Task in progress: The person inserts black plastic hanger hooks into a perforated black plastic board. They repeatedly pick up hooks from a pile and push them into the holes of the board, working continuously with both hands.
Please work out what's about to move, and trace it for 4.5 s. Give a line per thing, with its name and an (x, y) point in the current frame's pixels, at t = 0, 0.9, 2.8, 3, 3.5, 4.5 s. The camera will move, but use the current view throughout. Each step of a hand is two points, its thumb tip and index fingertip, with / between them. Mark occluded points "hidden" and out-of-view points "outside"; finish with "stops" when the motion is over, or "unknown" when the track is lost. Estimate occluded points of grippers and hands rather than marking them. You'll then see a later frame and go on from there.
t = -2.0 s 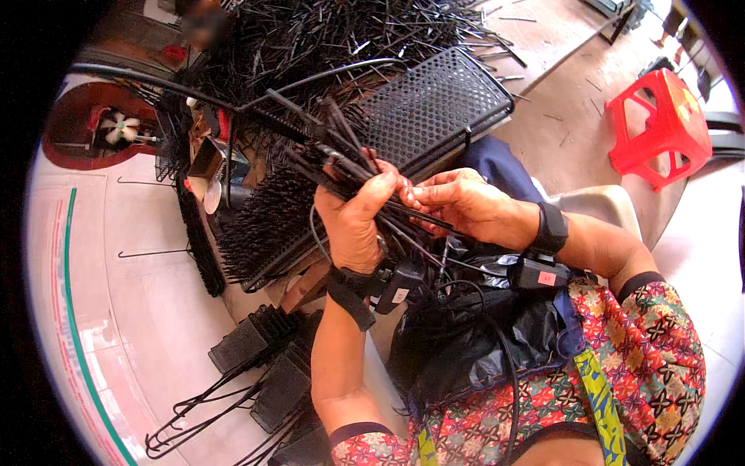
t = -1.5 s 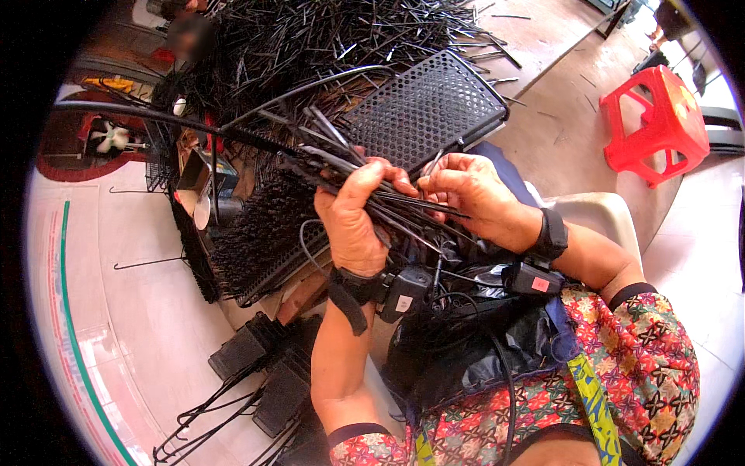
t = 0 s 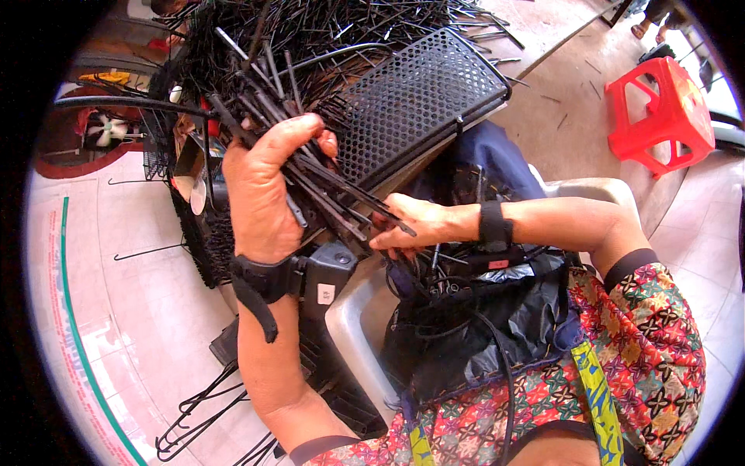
bundle of thin black plastic hooks: (291, 161) (332, 214) (373, 230) (373, 228) (365, 218) (369, 222)
left hand: (307, 120)/(306, 120) (351, 200)/(350, 195) (401, 235)/(390, 228) (400, 234)/(390, 227) (395, 227)/(382, 216) (397, 231)/(388, 223)
right hand: (374, 246)/(389, 245) (375, 243)/(378, 239) (327, 130)/(344, 121) (329, 131)/(334, 122) (337, 141)/(348, 122) (322, 124)/(322, 112)

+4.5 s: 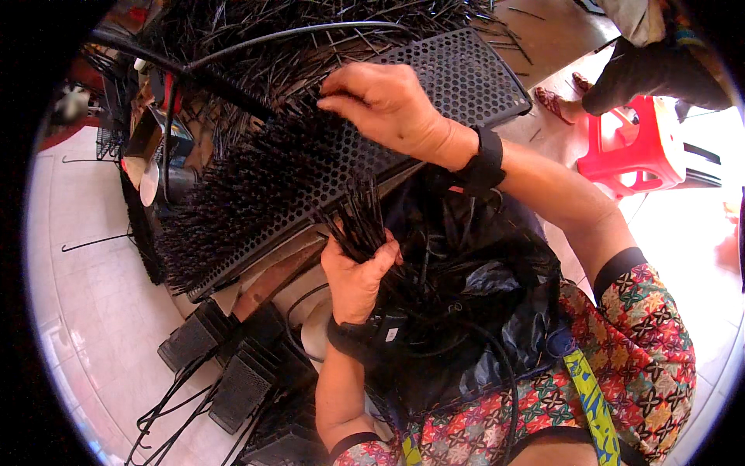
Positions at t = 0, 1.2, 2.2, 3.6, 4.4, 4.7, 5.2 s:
small bunch of black plastic hooks: hidden hidden hidden (377, 185) (381, 130) (408, 98) (417, 80)
left hand: (395, 243)/(383, 233) (395, 243)/(380, 218) (389, 245)/(373, 231) (392, 239)/(380, 220) (382, 233)/(370, 216) stops
right hand: (324, 108)/(328, 94) (365, 183)/(364, 179) (322, 119)/(326, 108) (380, 159)/(374, 158) (401, 94)/(396, 99) (424, 59)/(420, 63) (439, 50)/(434, 53)

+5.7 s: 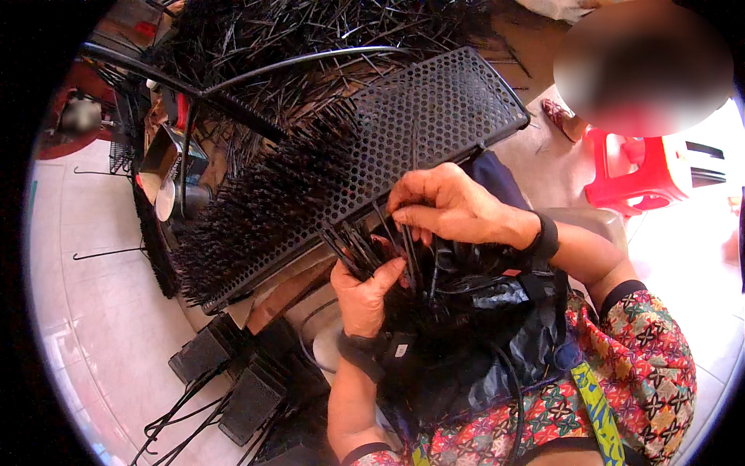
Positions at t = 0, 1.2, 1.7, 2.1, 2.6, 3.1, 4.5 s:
small bunch of black plastic hooks: (405, 239) (373, 126) (372, 118) hidden hidden hidden hidden
left hand: (399, 259)/(384, 246) (399, 267)/(381, 243) (398, 265)/(380, 244) (400, 267)/(379, 241) (396, 264)/(372, 228) (393, 263)/(379, 242) (391, 257)/(378, 237)
right hand: (399, 219)/(394, 215) (387, 105)/(387, 97) (384, 94)/(383, 89) (353, 144)/(350, 132) (343, 132)/(348, 127) (358, 143)/(353, 133) (339, 125)/(353, 116)

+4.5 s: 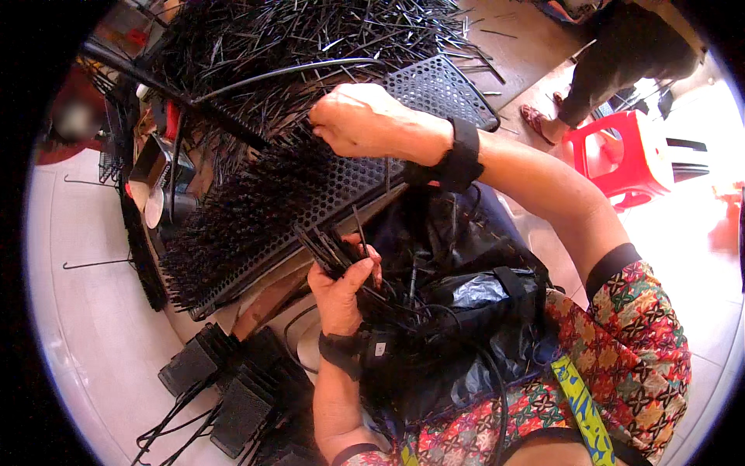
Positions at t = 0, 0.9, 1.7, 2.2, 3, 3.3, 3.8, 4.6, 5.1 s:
bundle of thin black plastic hooks: (336, 257) (338, 260) (317, 262) (297, 280) (318, 247) (294, 262) (281, 285) (304, 288) (303, 289)
left hand: (370, 261)/(357, 242) (370, 262)/(357, 241) (343, 255)/(332, 233) (286, 258)/(280, 239) (314, 222)/(295, 208) (279, 238)/(268, 226) (269, 263)/(256, 251) (308, 270)/(290, 252) (308, 271)/(288, 255)
right hand: (318, 135)/(332, 126) (370, 139)/(371, 115) (327, 147)/(325, 141) (350, 227)/(352, 218) (363, 269)/(346, 258) (370, 267)/(366, 266) (395, 308)/(393, 295) (333, 167)/(336, 154) (302, 195)/(302, 184)

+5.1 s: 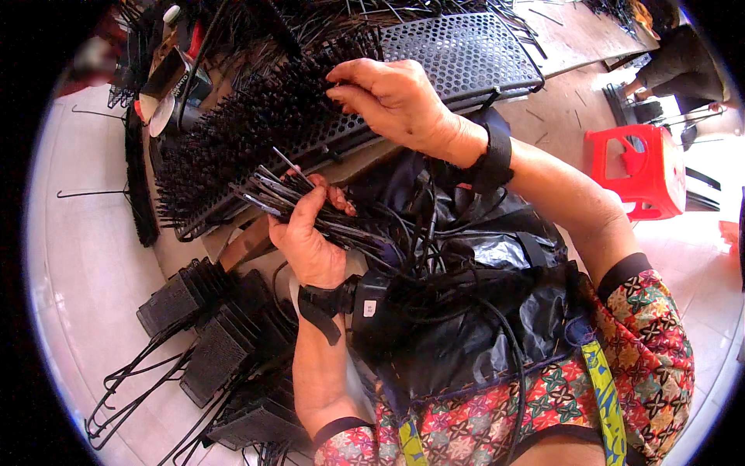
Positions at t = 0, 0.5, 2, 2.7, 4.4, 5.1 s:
bundle of thin black plastic hooks: (309, 210) (310, 204) (319, 199) (315, 198) (343, 188) (327, 186)
left hand: (319, 188)/(299, 170) (334, 185)/(318, 169) (343, 186)/(320, 165) (341, 185)/(319, 161) (376, 188)/(364, 161) (357, 184)/(344, 156)
right hand: (334, 97)/(336, 86) (312, 117)/(312, 110) (315, 120)/(317, 109) (299, 133)/(323, 111) (316, 110)/(316, 98) (322, 108)/(323, 92)

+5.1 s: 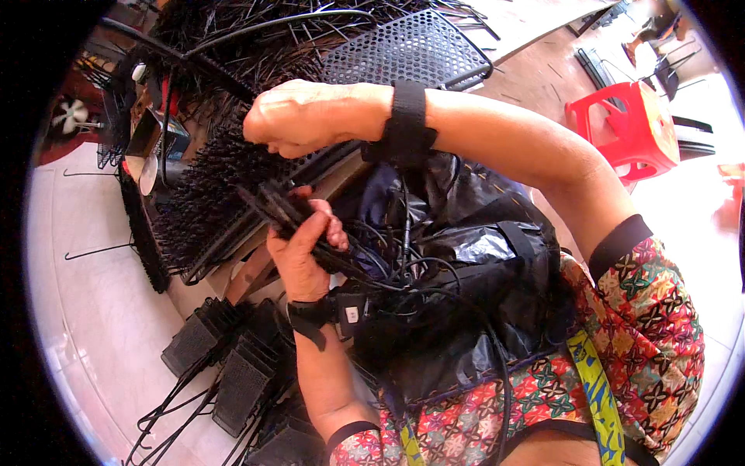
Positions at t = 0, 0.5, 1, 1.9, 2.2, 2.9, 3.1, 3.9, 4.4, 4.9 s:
bundle of thin black plastic hooks: (297, 221) (279, 252) (279, 263) (318, 228) (323, 229) (269, 235) (246, 216) (331, 161) (323, 198) (333, 200)
left hand: (322, 214)/(308, 190) (263, 239)/(256, 209) (259, 263)/(251, 221) (333, 213)/(322, 180) (333, 212)/(331, 199) (256, 202)/(260, 196) (223, 176)/(231, 172) (359, 136)/(367, 139) (348, 187)/(348, 185) (372, 201)/(365, 181)
right hand: (277, 150)/(275, 135) (259, 149)/(249, 145) (273, 186)/(296, 171) (327, 85)/(330, 81) (296, 118)/(294, 103) (305, 172)/(323, 195) (333, 148)/(319, 195) (371, 132)/(351, 139) (364, 140)/(364, 142) (358, 181)/(359, 182)

